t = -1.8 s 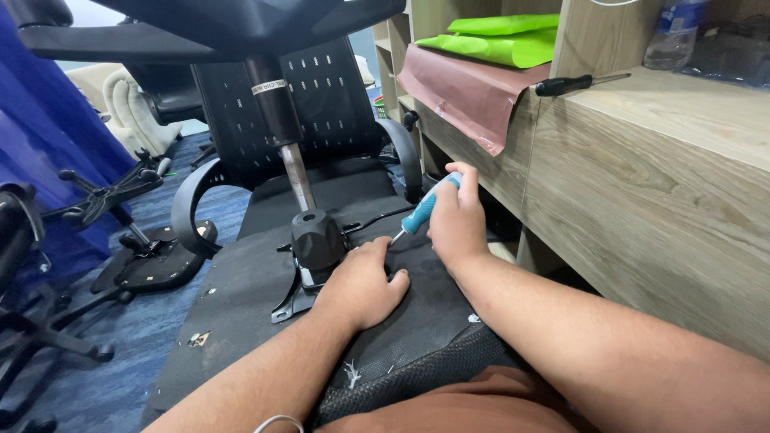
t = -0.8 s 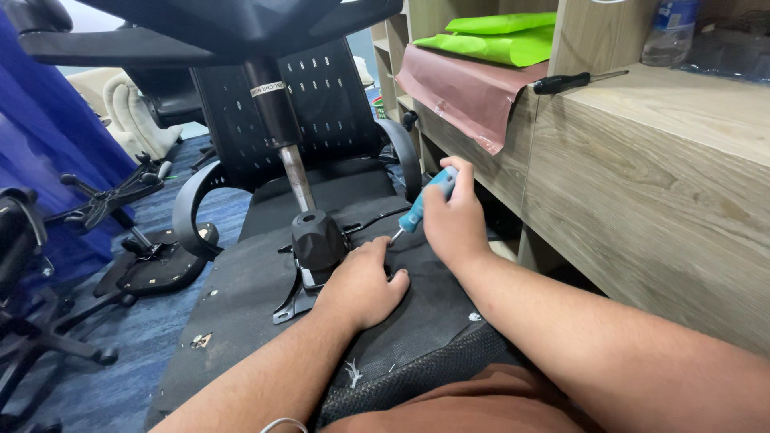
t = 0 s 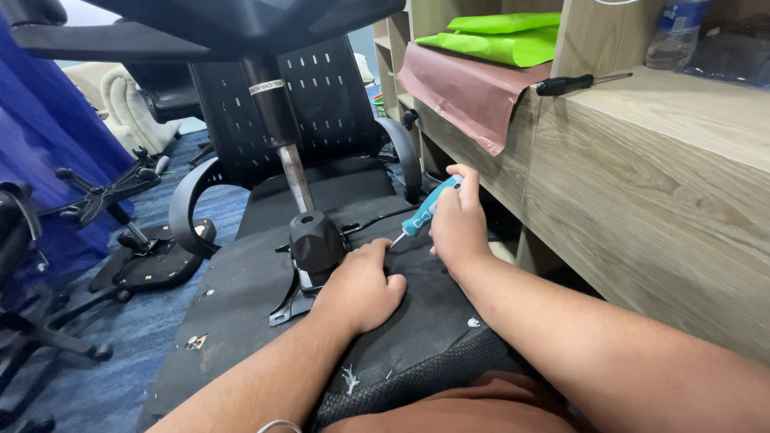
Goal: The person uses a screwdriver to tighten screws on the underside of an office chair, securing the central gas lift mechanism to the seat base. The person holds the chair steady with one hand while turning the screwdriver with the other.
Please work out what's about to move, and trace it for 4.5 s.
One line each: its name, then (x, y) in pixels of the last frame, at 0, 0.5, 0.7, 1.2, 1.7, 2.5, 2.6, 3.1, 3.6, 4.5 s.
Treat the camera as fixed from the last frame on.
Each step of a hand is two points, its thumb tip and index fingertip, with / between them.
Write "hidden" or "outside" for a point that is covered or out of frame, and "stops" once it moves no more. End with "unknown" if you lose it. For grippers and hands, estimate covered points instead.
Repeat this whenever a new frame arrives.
right hand: (445, 194)/(448, 172) (427, 186)/(446, 163) (415, 193)/(444, 166) (432, 191)/(449, 162) (440, 193)/(452, 167) (439, 197)/(450, 169) (432, 186)/(453, 174) (436, 175)/(449, 173) (418, 189)/(447, 167) (423, 180)/(447, 164)

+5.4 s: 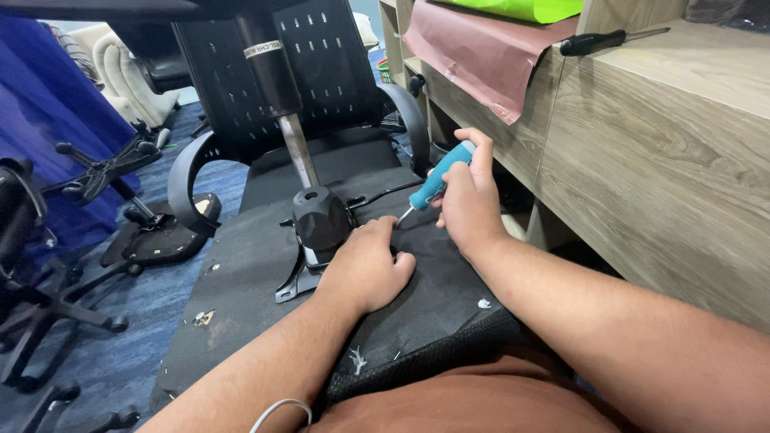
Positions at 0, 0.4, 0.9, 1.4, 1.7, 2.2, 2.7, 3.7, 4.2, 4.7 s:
right hand: (454, 169)/(458, 137) (460, 165)/(459, 138) (450, 148)/(457, 142) (448, 143)/(460, 141) (453, 156)/(456, 157) (449, 159)/(460, 144) (449, 160)/(462, 150) (456, 163)/(462, 138) (447, 163)/(460, 138) (448, 169)/(459, 134)

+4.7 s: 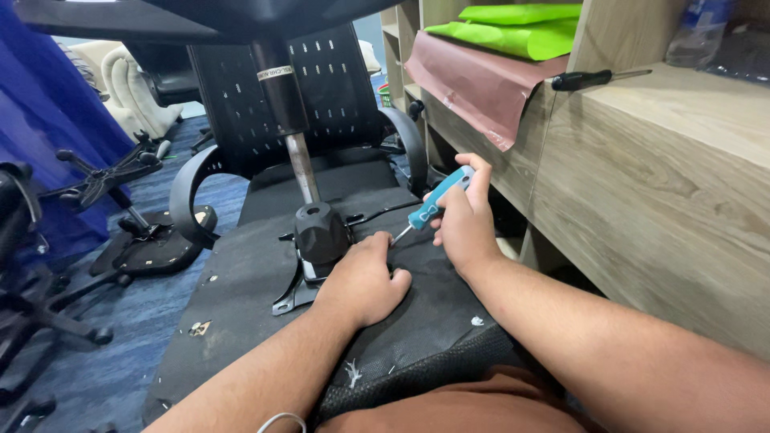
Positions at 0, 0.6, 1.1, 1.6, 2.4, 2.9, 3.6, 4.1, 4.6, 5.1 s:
right hand: (446, 191)/(457, 159) (443, 178)/(460, 162) (442, 166)/(457, 158) (432, 178)/(458, 159) (424, 175)/(460, 150) (449, 191)/(459, 163) (434, 173)/(458, 154) (452, 186)/(454, 167) (448, 184)/(460, 168) (439, 172)/(456, 160)

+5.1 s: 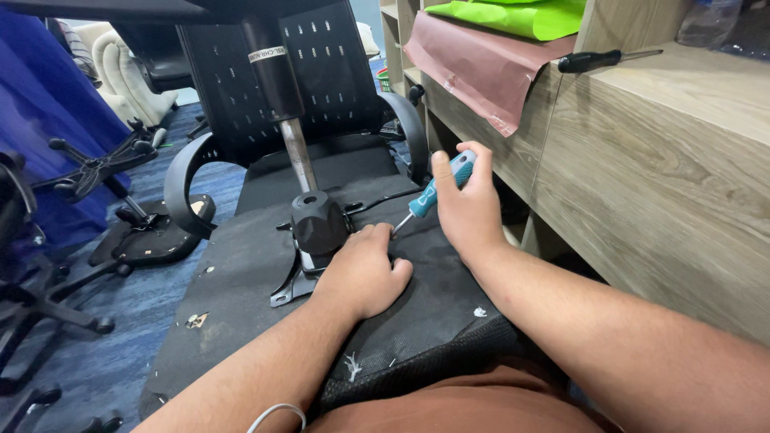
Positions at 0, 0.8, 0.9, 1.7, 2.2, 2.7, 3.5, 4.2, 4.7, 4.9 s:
right hand: (440, 158)/(458, 145) (456, 173)/(460, 153) (449, 156)/(459, 151) (433, 156)/(458, 144) (454, 174)/(457, 148) (448, 174)/(458, 160) (445, 164)/(456, 159) (450, 173)/(454, 148) (451, 177)/(461, 162) (445, 159)/(460, 157)

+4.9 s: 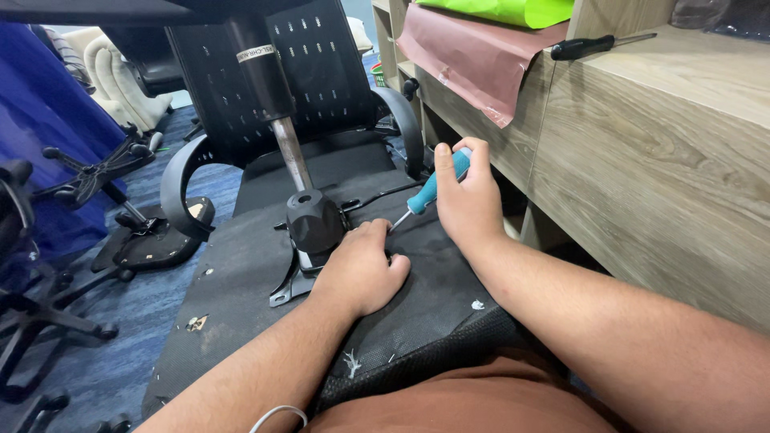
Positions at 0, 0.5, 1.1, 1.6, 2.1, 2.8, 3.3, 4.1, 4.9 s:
right hand: (441, 150)/(455, 148) (437, 157)/(453, 149) (450, 169)/(452, 141) (444, 164)/(455, 145) (443, 163)/(455, 153) (452, 165)/(455, 142) (447, 159)/(455, 146) (449, 170)/(452, 141) (439, 153)/(453, 150)

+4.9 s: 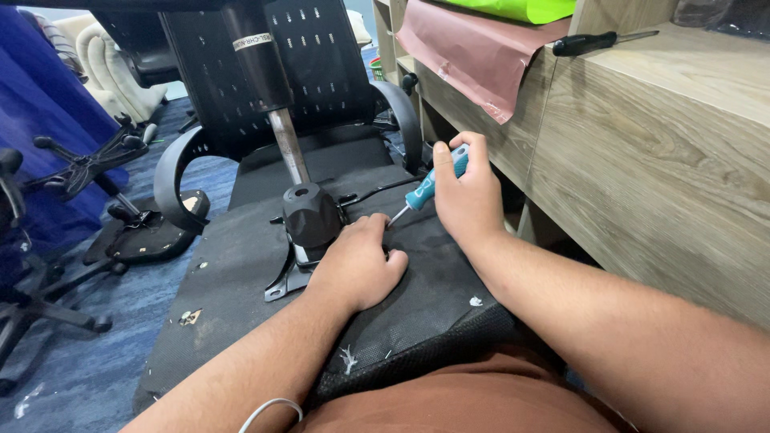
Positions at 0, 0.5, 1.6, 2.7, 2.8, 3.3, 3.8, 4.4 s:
teal-handled screwdriver: (428, 186) (429, 182) (432, 202) (431, 189) (429, 188) (426, 190) (428, 194) (423, 186)
right hand: (439, 148)/(453, 146) (444, 155)/(450, 131) (451, 168)/(455, 185) (447, 179)/(437, 151) (445, 171)/(435, 154) (432, 168)/(434, 159) (442, 160)/(445, 176) (433, 175)/(429, 152)

